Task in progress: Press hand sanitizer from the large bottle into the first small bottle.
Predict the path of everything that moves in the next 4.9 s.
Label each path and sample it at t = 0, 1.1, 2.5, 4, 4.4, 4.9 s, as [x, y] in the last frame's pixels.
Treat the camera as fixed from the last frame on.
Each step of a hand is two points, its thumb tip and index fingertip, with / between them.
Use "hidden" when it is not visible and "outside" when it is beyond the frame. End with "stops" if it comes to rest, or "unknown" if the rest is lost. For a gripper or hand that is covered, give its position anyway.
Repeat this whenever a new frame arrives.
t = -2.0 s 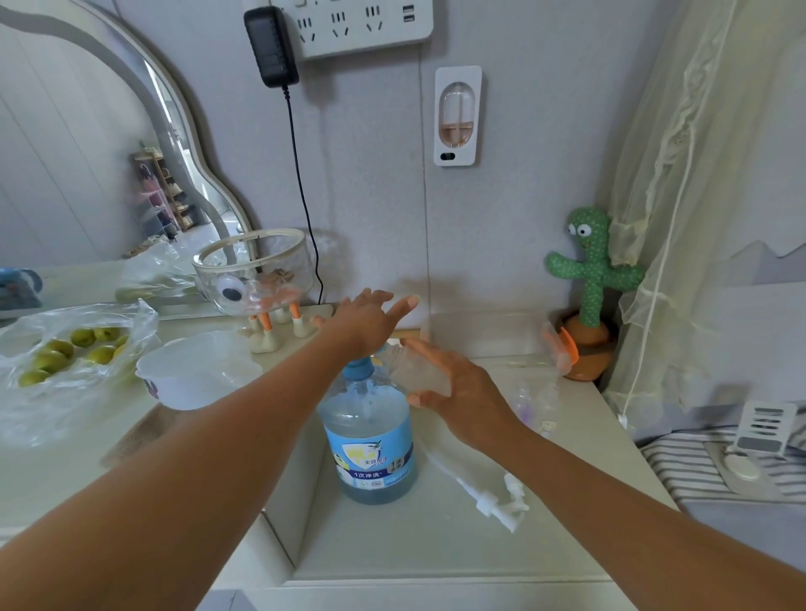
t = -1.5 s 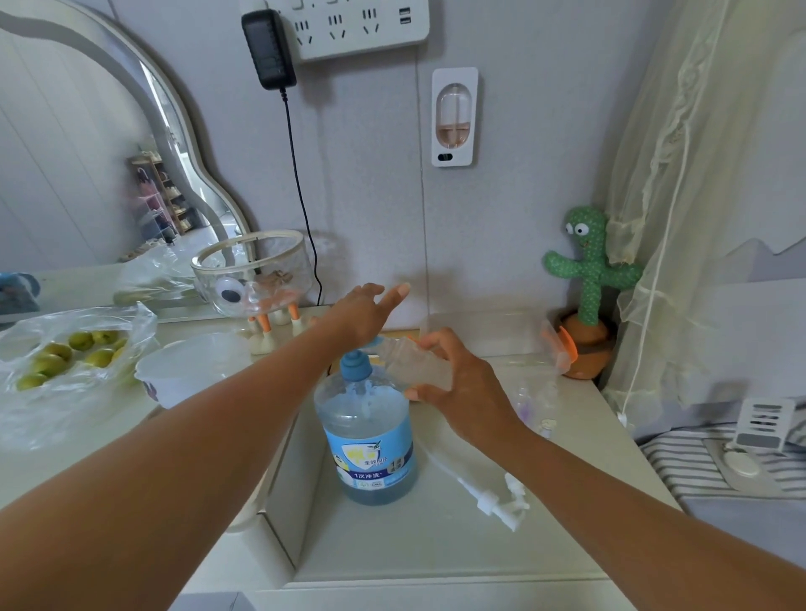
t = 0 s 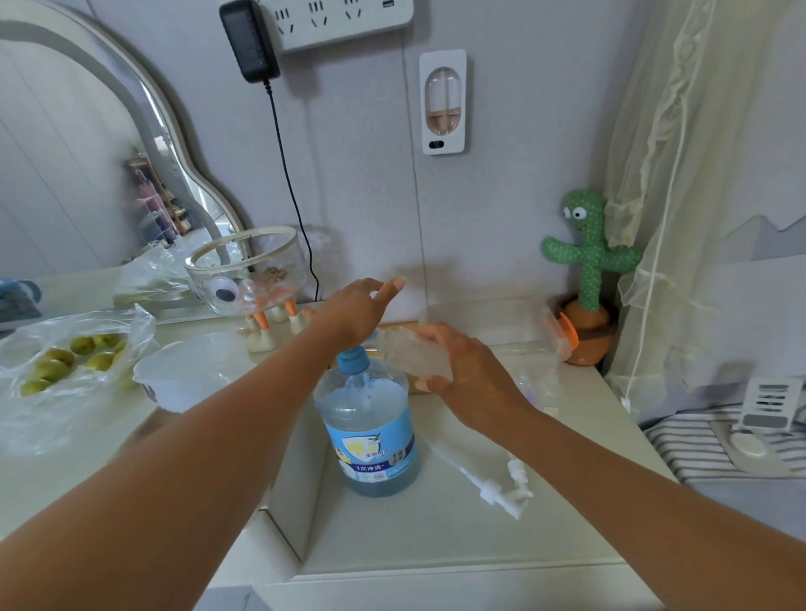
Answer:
left hand: [402, 281]/[382, 289] [402, 283]/[382, 275] [411, 282]/[380, 266] [409, 286]/[389, 283] [403, 285]/[382, 271] [405, 285]/[378, 274]

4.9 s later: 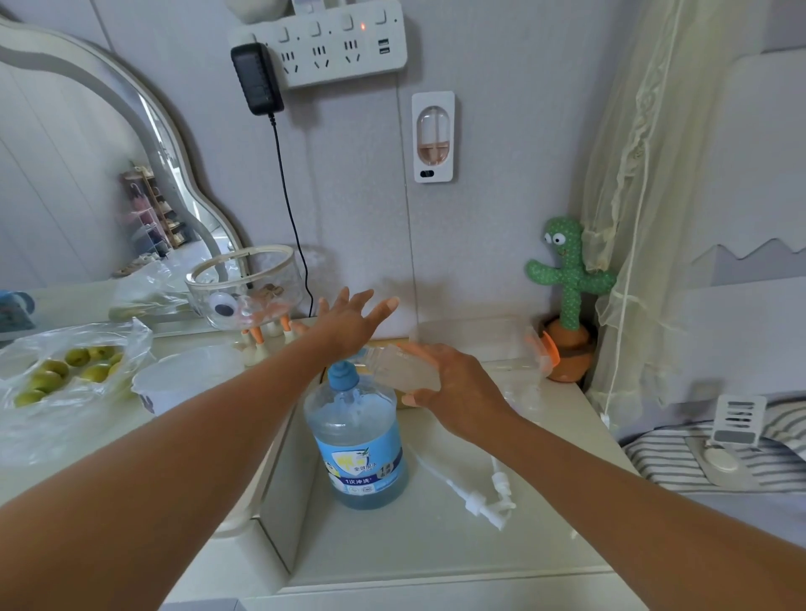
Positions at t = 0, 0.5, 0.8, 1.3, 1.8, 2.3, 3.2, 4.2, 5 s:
left hand: [395, 303]/[371, 292] [406, 301]/[374, 292] [393, 302]/[372, 291] [395, 295]/[371, 290] [394, 311]/[386, 294] [396, 303]/[379, 295] [397, 308]/[381, 301] [385, 286]/[377, 286] [362, 286]/[352, 286]

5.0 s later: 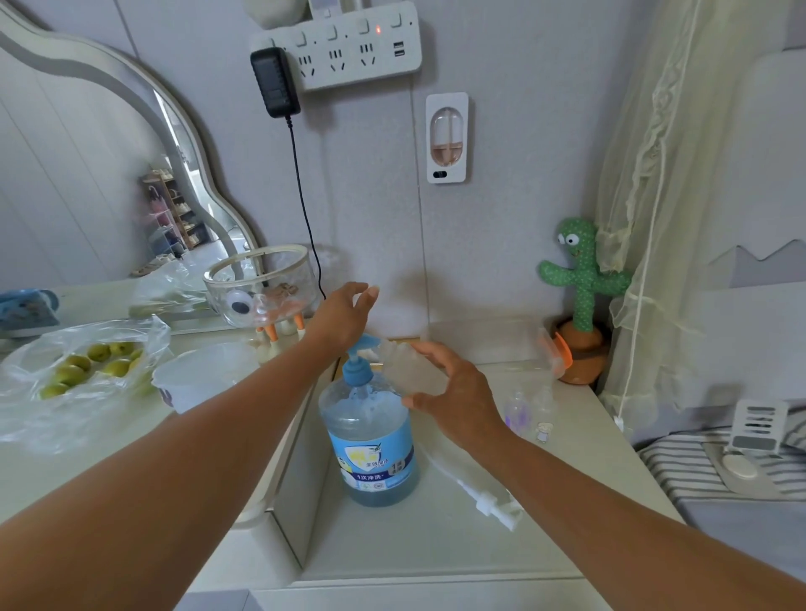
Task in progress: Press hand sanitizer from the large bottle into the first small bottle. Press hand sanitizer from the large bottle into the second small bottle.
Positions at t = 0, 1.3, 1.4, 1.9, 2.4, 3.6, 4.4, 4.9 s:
small plain clear bottle: [412, 370] [434, 364] [435, 374] [414, 363] [412, 371] [460, 377] [493, 432] [477, 425]
left hand: [376, 285]/[365, 285] [377, 296]/[361, 300] [378, 293]/[362, 297] [384, 296]/[367, 309] [360, 329]/[368, 300] [420, 296]/[411, 281] [501, 423]/[489, 422] [488, 418]/[463, 419]
right hand: [401, 398]/[407, 347] [419, 389]/[429, 340] [423, 402]/[427, 352] [404, 383]/[404, 334] [407, 391]/[407, 341] [440, 391]/[457, 338] [475, 461]/[499, 406] [574, 460]/[569, 448]

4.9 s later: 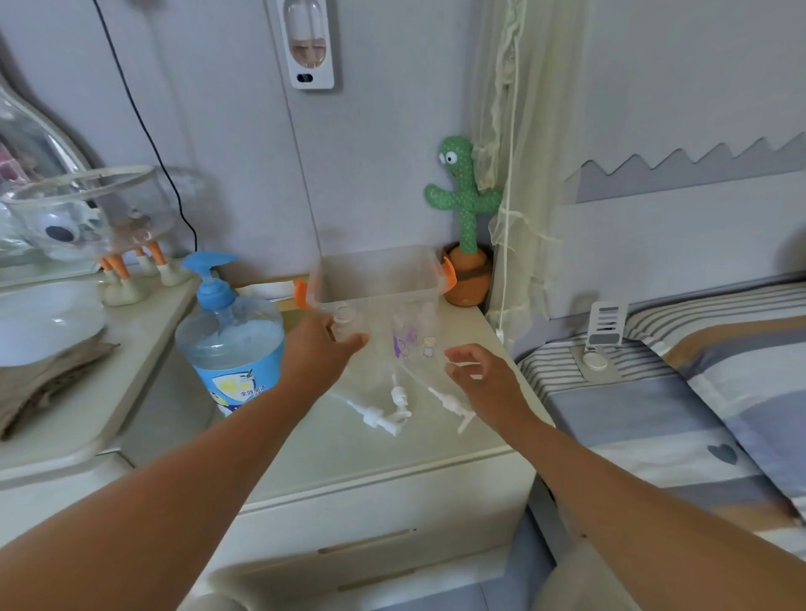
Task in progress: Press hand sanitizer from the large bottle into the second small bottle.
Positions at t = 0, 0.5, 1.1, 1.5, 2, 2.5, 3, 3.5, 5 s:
small clear bottle with cartoon sticker: [428, 333] [428, 333] [428, 333] [428, 333] [428, 333] [428, 333] [428, 333] [435, 331] [276, 281]
left hand: [365, 333]/[341, 337] [366, 335]/[347, 333] [364, 330]/[351, 312] [362, 333]/[350, 314] [410, 325]/[402, 309] [444, 319]/[416, 297] [449, 323]/[415, 313] [448, 314]/[417, 302] [192, 259]/[198, 240]
right hand: [448, 363]/[444, 354] [453, 354]/[449, 349] [447, 355]/[447, 350] [443, 357]/[447, 351] [439, 360]/[448, 349] [435, 361]/[448, 343] [435, 363]/[448, 345] [427, 351]/[445, 323] [274, 291]/[288, 267]

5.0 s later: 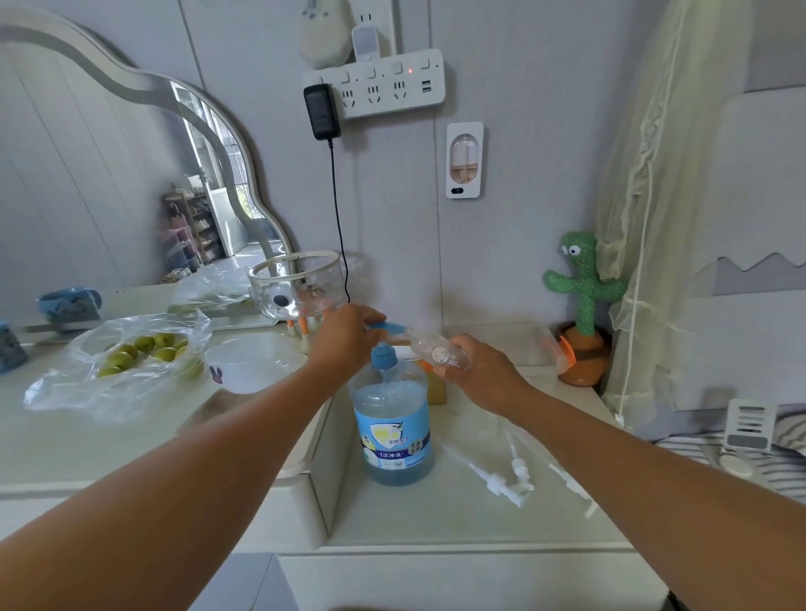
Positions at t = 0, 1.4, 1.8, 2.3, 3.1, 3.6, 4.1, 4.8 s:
left hand: [380, 328]/[381, 314] [392, 309]/[398, 285] [401, 318]/[398, 321] [390, 306]/[392, 290] [411, 299]/[385, 287] [414, 297]/[384, 289] [420, 308]/[396, 306] [418, 308]/[394, 294]
right hand: [437, 359]/[444, 339] [438, 349]/[435, 326] [436, 363]/[437, 336] [436, 352]/[434, 326] [436, 354]/[434, 326] [435, 356]/[434, 328] [432, 366]/[431, 334] [433, 365]/[431, 336]

